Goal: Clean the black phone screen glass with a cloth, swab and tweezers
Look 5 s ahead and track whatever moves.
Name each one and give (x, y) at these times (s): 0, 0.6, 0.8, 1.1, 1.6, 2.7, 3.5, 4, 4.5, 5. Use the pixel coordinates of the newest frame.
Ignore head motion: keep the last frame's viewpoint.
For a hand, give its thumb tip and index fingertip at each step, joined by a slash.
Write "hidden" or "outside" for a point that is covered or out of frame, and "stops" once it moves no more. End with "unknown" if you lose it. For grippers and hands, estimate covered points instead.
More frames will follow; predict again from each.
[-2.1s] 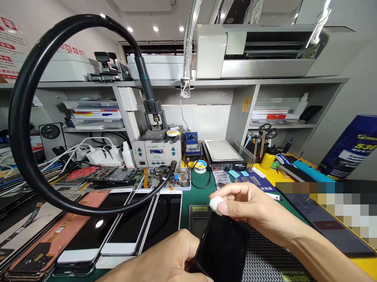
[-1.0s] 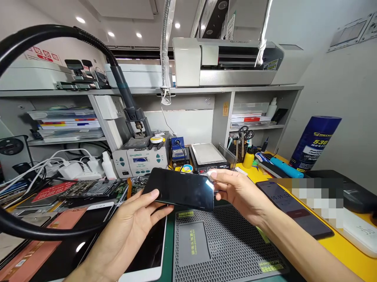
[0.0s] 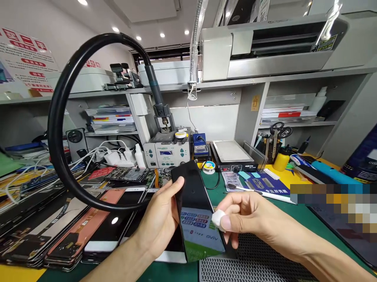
black phone: (197, 211) (202, 228) (202, 232) (205, 238) (207, 239) (205, 216) (205, 215) (203, 215) (201, 210) (203, 211)
small white cloth wad: (219, 219) (219, 205) (220, 199) (224, 192) (227, 192) (221, 205) (222, 198) (216, 214) (211, 231) (214, 212)
left hand: (187, 179)/(187, 178) (195, 187)/(195, 192) (198, 190)/(199, 193) (203, 196)/(208, 194) (205, 198)/(209, 198) (205, 199)/(214, 194) (205, 199)/(213, 198) (205, 199)/(209, 202) (203, 197)/(204, 188) (203, 197)/(204, 197)
right hand: (218, 224)/(219, 224) (219, 205)/(218, 210) (221, 200)/(220, 204) (225, 192)/(222, 195) (227, 189)/(225, 198) (220, 204)/(224, 220) (220, 199)/(229, 211) (215, 221)/(226, 223) (211, 243)/(222, 237) (215, 219)/(225, 222)

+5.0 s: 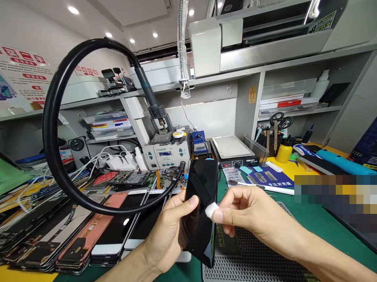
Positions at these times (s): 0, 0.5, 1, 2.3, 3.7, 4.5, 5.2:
black phone: (201, 210) (202, 215) (201, 210) (196, 203) (198, 208) (191, 198) (191, 196)
small white cloth wad: (212, 211) (220, 188) (217, 202) (214, 281) (214, 214) (228, 196) (220, 203)
white toothbrush: (274, 189) (274, 189) (274, 189) (274, 189) (274, 189) (265, 185) (260, 183)
left hand: (201, 196)/(202, 196) (202, 198)/(213, 188) (200, 197)/(210, 190) (195, 190)/(201, 178) (198, 196)/(207, 188) (193, 189)/(194, 184) (189, 186)/(181, 180)
right hand: (212, 219)/(224, 220) (221, 190)/(225, 198) (217, 206)/(228, 217) outside/(226, 281) (213, 219)/(222, 224) (229, 203)/(242, 206) (243, 177)/(242, 172)

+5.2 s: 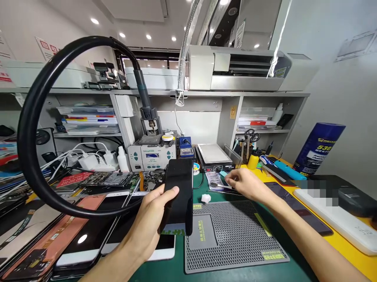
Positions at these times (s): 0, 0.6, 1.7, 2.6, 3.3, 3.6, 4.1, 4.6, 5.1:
black phone: (178, 196) (181, 204) (176, 202) (176, 201) (176, 201) (177, 200) (180, 202) (176, 196) (177, 198)
white toothbrush: (236, 185) (220, 184) (208, 187) (208, 187) (210, 188) (210, 198) (214, 184) (209, 207) (211, 201)
left hand: (178, 185)/(168, 181) (182, 190)/(182, 187) (178, 191)/(176, 189) (179, 188)/(177, 186) (180, 187)/(181, 184) (180, 187)/(178, 186) (182, 188)/(188, 181) (176, 183)/(183, 178) (178, 185)/(184, 175)
right hand: (222, 179)/(222, 176) (218, 186)/(215, 186) (210, 193)/(207, 198) (210, 197)/(211, 197) (209, 194)/(212, 198) (207, 201)/(211, 207) (212, 189)/(213, 192) (205, 211)/(210, 216) (206, 204)/(206, 210)

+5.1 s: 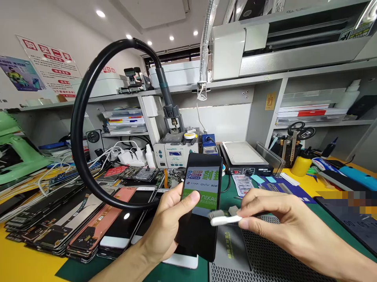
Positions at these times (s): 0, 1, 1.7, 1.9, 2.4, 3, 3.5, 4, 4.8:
white toothbrush: (244, 219) (249, 204) (250, 207) (247, 209) (250, 215) (253, 211) (254, 214) (255, 193) (251, 216)
right hand: (237, 219)/(236, 225) (242, 205)/(241, 211) (244, 210)/(242, 214) (242, 214)/(239, 215) (243, 218)/(242, 221) (245, 210)/(244, 214) (246, 216)/(244, 219) (251, 194)/(249, 198) (246, 221)/(246, 225)

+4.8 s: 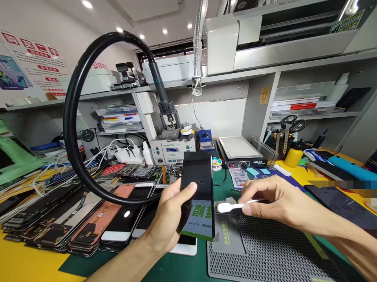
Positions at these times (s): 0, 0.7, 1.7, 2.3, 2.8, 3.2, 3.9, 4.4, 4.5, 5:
white toothbrush: (245, 204) (242, 208) (247, 203) (248, 198) (244, 203) (248, 199) (246, 200) (241, 207) (241, 208) (239, 210)
left hand: (197, 183)/(203, 174) (198, 183)/(204, 175) (198, 183)/(203, 173) (197, 183)/(200, 175) (197, 184)/(204, 175) (199, 185)/(203, 178) (200, 185)/(207, 179) (200, 186)/(205, 182) (200, 185)/(205, 180) (199, 184)/(204, 176)
right hand: (239, 210)/(240, 213) (236, 213)/(236, 216) (242, 209)/(242, 212) (244, 201)/(242, 203) (237, 205)/(237, 212) (242, 204)/(240, 209) (241, 204)/(238, 208) (238, 213)/(235, 215) stops

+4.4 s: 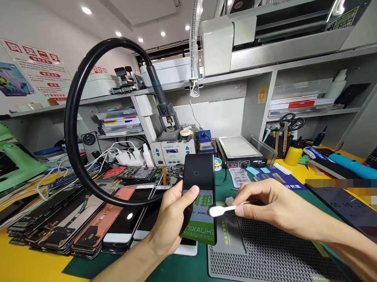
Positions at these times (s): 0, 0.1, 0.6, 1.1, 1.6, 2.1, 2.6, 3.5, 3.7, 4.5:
black phone: (199, 197) (198, 197) (197, 197) (198, 197) (196, 194) (193, 193) (200, 204) (208, 211) (210, 209) (217, 211)
white toothbrush: (240, 206) (239, 207) (238, 209) (242, 204) (241, 214) (242, 215) (247, 200) (257, 167) (261, 168) (277, 172)
left hand: (199, 186)/(204, 182) (199, 185)/(204, 180) (198, 184)/(203, 176) (198, 183)/(202, 173) (197, 182)/(201, 174) (194, 182)/(197, 175) (200, 190)/(208, 180) (210, 194)/(218, 183) (210, 197)/(217, 181) (218, 208)/(226, 200)
right hand: (236, 213)/(234, 214) (235, 213)/(235, 216) (235, 215)/(234, 217) (236, 210)/(235, 213) (236, 222)/(236, 225) (239, 220)/(241, 227) (242, 209)/(243, 211) (254, 169)/(250, 171) (257, 170)/(253, 173) (252, 169)/(249, 178)

